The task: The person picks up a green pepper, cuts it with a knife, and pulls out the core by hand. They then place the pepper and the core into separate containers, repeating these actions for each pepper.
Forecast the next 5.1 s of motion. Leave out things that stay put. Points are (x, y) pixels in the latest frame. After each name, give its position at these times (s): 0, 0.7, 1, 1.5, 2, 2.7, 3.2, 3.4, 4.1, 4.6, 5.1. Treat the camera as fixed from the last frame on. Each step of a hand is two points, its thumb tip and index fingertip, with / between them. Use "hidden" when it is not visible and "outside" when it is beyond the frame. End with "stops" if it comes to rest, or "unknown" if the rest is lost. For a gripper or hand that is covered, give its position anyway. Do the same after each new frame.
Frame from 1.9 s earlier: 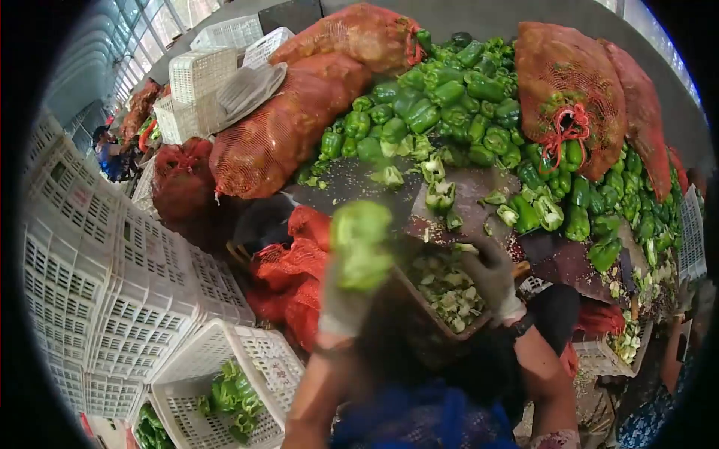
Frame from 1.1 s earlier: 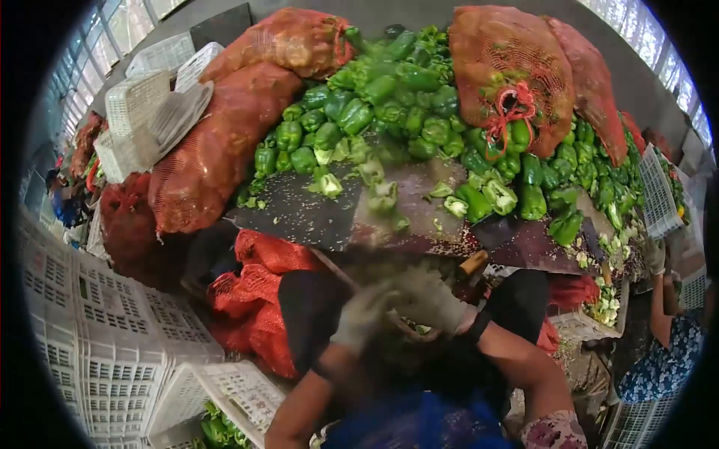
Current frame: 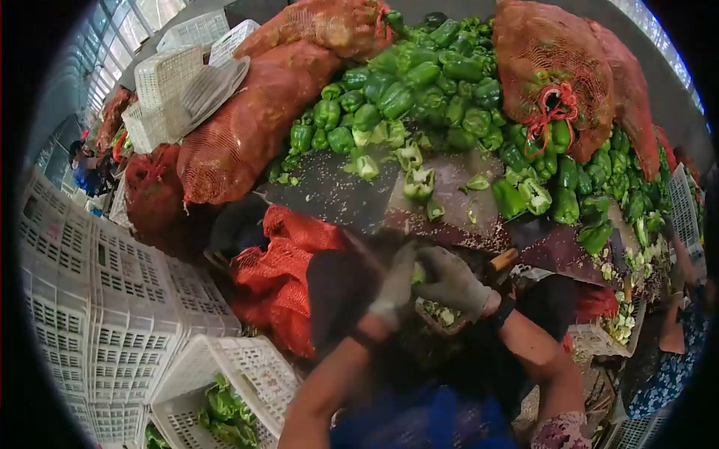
small green pepper piece: (417, 273) (410, 292) (410, 287) (314, 335) (218, 370) hidden hidden hidden hidden hidden hidden
cut green pepper: (508, 199) (508, 199) (508, 199) (508, 199) (493, 189) (428, 264) (431, 267) (434, 262) (479, 253) (406, 245) (149, 369)
left hand: (423, 269)/(415, 244) (411, 274)/(423, 266) (410, 270)/(421, 262) (394, 269)/(404, 235) (213, 301)/(188, 284) (435, 297)/(431, 266) (439, 302)/(440, 277) (442, 298)/(442, 274) (450, 268)/(442, 245) (418, 252)/(425, 238) (161, 370)/(144, 329)
right hand: (418, 289)/(417, 255) (414, 300)/(415, 276) (438, 260)/(443, 246) (462, 241)/(461, 228) (488, 202)/(507, 178) (432, 282)/(421, 257) (445, 265)/(427, 258) (448, 263)/(432, 256) (482, 251)/(488, 230) (418, 259)/(421, 225) (406, 193)/(416, 175)

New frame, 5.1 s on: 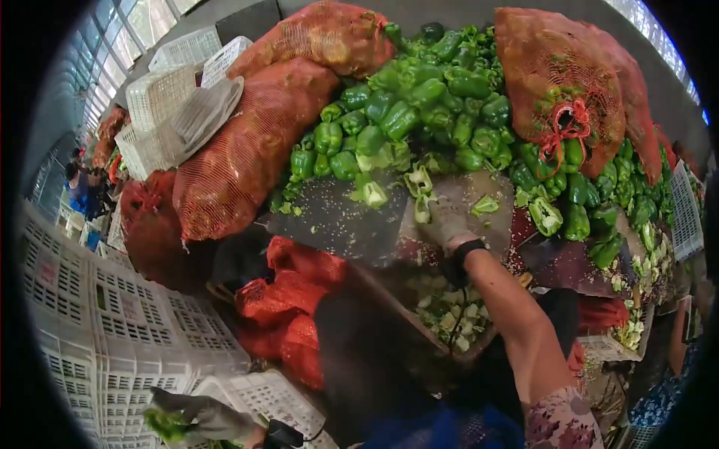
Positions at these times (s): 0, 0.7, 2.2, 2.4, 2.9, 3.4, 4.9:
cut green pepper: (426, 209) (418, 299) (426, 322) (432, 324) (435, 309) hidden hidden
cut green pepper: (545, 216) (545, 216) (545, 216) (545, 216) (545, 216) (542, 203) (477, 279)
left hand: (179, 425)/(156, 385) (438, 311)/(414, 264) (412, 295)/(437, 301) (412, 290)/(441, 291) (446, 313)/(434, 277) (173, 380)/(137, 389) (458, 303)/(460, 288)
right hand: (418, 222)/(427, 202) (432, 306)/(420, 294) (436, 346)/(432, 335) (462, 314)/(454, 311) (458, 317)/(452, 294) (546, 223)/(538, 209) (474, 306)/(471, 281)

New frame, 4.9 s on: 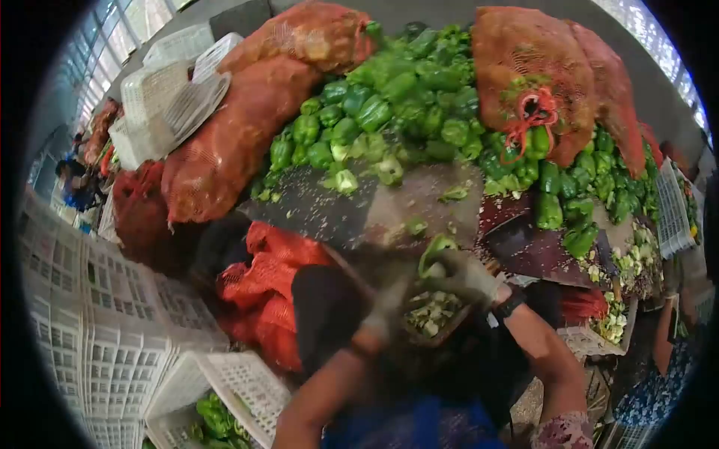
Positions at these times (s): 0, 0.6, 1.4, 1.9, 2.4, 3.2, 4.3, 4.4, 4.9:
cut green pepper: (435, 257) (377, 289) (399, 292) (402, 294) (402, 285) hidden hidden hidden hidden
cut green pepper: (388, 169) (388, 169) (388, 169) (388, 169) (388, 169) (391, 173) (386, 280) stops
left hand: (415, 279)/(420, 266) (366, 265)/(387, 260) (393, 275)/(405, 262) (401, 281)/(411, 270) (392, 292)/(391, 267) (276, 287)/(265, 267) (377, 278)/(398, 271) (379, 280)/(401, 276) (378, 275)/(395, 274)
right hand: (431, 283)/(430, 259) (432, 284)/(432, 271) (430, 273)/(432, 273) (420, 299)/(418, 296) (415, 296)/(421, 291) (396, 193)/(398, 185) (398, 315)/(391, 288) (402, 322)/(390, 296) (388, 312)/(390, 298)

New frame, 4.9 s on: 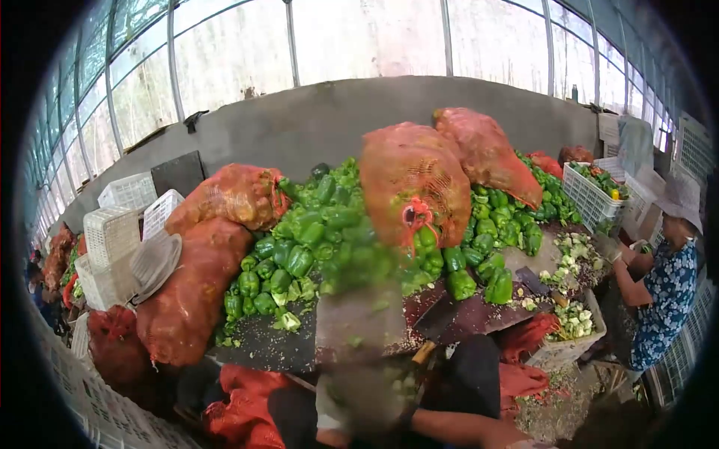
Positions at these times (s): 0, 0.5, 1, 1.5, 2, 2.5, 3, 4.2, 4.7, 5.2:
cut green pepper: (328, 378) (326, 379) (333, 380) (349, 378) (340, 376) (326, 365) (296, 369) hidden hidden hidden
small green pepper piece: (356, 341) (356, 341) (356, 341) (356, 341) (356, 341) (356, 341) (359, 339) (352, 394) (344, 389) (347, 389)
left hand: (330, 377)/(341, 372) (324, 381)/(331, 368) (349, 386)/(350, 371) (355, 385)/(362, 374) (336, 379)/(348, 370) (339, 381)/(343, 372) (302, 381)/(315, 372) (343, 381)/(347, 374) (346, 385)/(342, 375) (335, 381)/(333, 374)
right hand: (340, 394)/(339, 385) (379, 358)/(375, 344) (356, 405)/(346, 394) (366, 407)/(361, 398) (375, 373)/(377, 364) (349, 401)/(344, 394) (362, 345)/(357, 339) (356, 401)/(356, 388) (356, 396)/(356, 385) (368, 378)/(369, 365)

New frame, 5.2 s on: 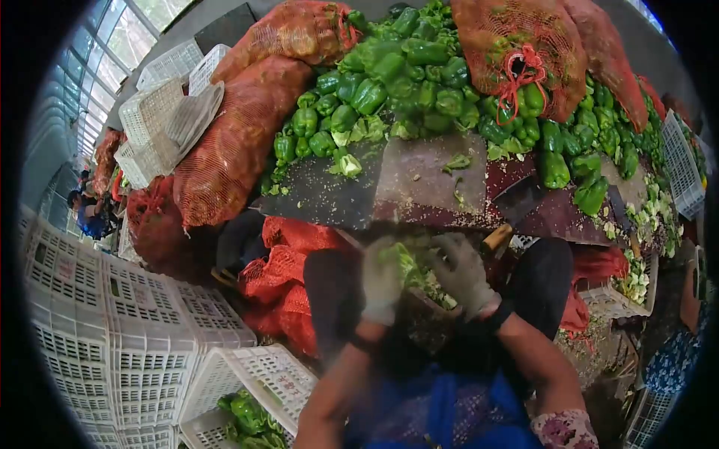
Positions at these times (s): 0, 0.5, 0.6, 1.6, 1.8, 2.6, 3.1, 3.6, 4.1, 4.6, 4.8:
cut green pepper: (349, 165) (349, 165) (349, 165) (336, 165) (337, 166) (383, 247) (382, 254) hidden hidden hidden hidden
whole green pepper: (553, 169) (553, 169) (553, 169) (553, 169) (553, 169) (553, 169) (553, 169) (552, 161) (481, 172) hidden hidden
whole green pepper: hidden hidden hidden hidden hidden hidden hidden hidden hidden (479, 118) (437, 120)
left hand: (391, 252)/(389, 241) (381, 254)/(380, 243) (379, 252)/(379, 241) (269, 302)/(255, 290) (301, 271)/(292, 255) (372, 248)/(392, 241) (373, 255)/(375, 245) (219, 301)/(209, 293) (397, 199)/(382, 175) (429, 195)/(420, 182) (421, 190)/(409, 179)
right hand: (431, 257)/(437, 240) (437, 259)/(437, 243) (437, 259)/(435, 240) (349, 175)/(348, 159) (344, 180)/(345, 172) (383, 283)/(380, 274) (414, 270)/(411, 259) (548, 166)/(567, 153) (486, 172)/(503, 144) (481, 124)/(492, 134) (444, 132)/(458, 121)

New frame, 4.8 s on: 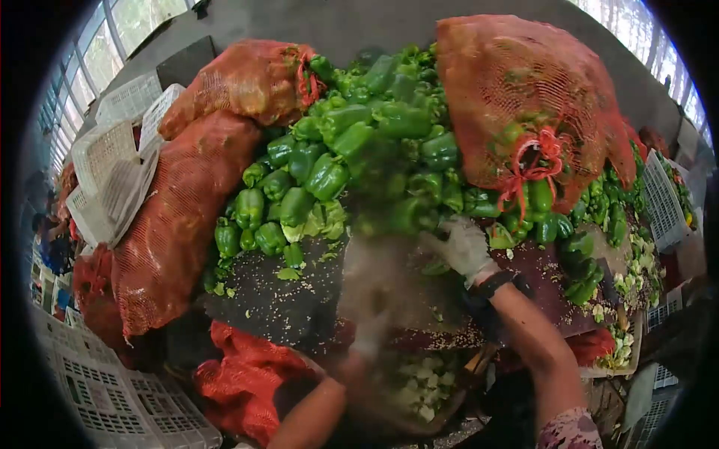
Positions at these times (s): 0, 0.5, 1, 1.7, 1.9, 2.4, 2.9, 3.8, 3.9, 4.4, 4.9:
cleaver with wooden handle: (490, 327) (490, 327) (490, 327) (490, 327) (490, 327) (490, 327) (490, 327) (508, 322) (506, 323) (530, 327) (486, 315)
whole green pepper: (413, 216) (358, 247) (350, 247) stops
whole green pepper: hidden hidden hidden (410, 254) (447, 255) (441, 265) (448, 268) stops
whole green pepper: hidden hidden (392, 273) (387, 281) (391, 283) (389, 296) (380, 292) (380, 295) (380, 297) (385, 292) (382, 297)
whole green pepper: hidden hidden hidden hidden hidden hidden (473, 238) (470, 303) stops
left hand: (392, 303)/(377, 287) (370, 285)/(351, 269) (375, 288)/(348, 274) (379, 291)/(352, 279) (385, 297)/(365, 282) (386, 327)/(374, 308) (370, 318)/(346, 299) (391, 315)/(359, 286) (392, 321)/(358, 290) (380, 314)/(362, 292) (374, 317)/(359, 296)
right hand: (424, 242)/(441, 223) (407, 176)/(422, 159) (373, 140)/(379, 101) (401, 251)/(404, 224) (474, 279)/(487, 251) (445, 294)/(466, 248) (461, 241)/(494, 226) (495, 334)/(528, 314) (484, 351)/(523, 328) (528, 346)/(528, 333) (479, 332)/(488, 321)

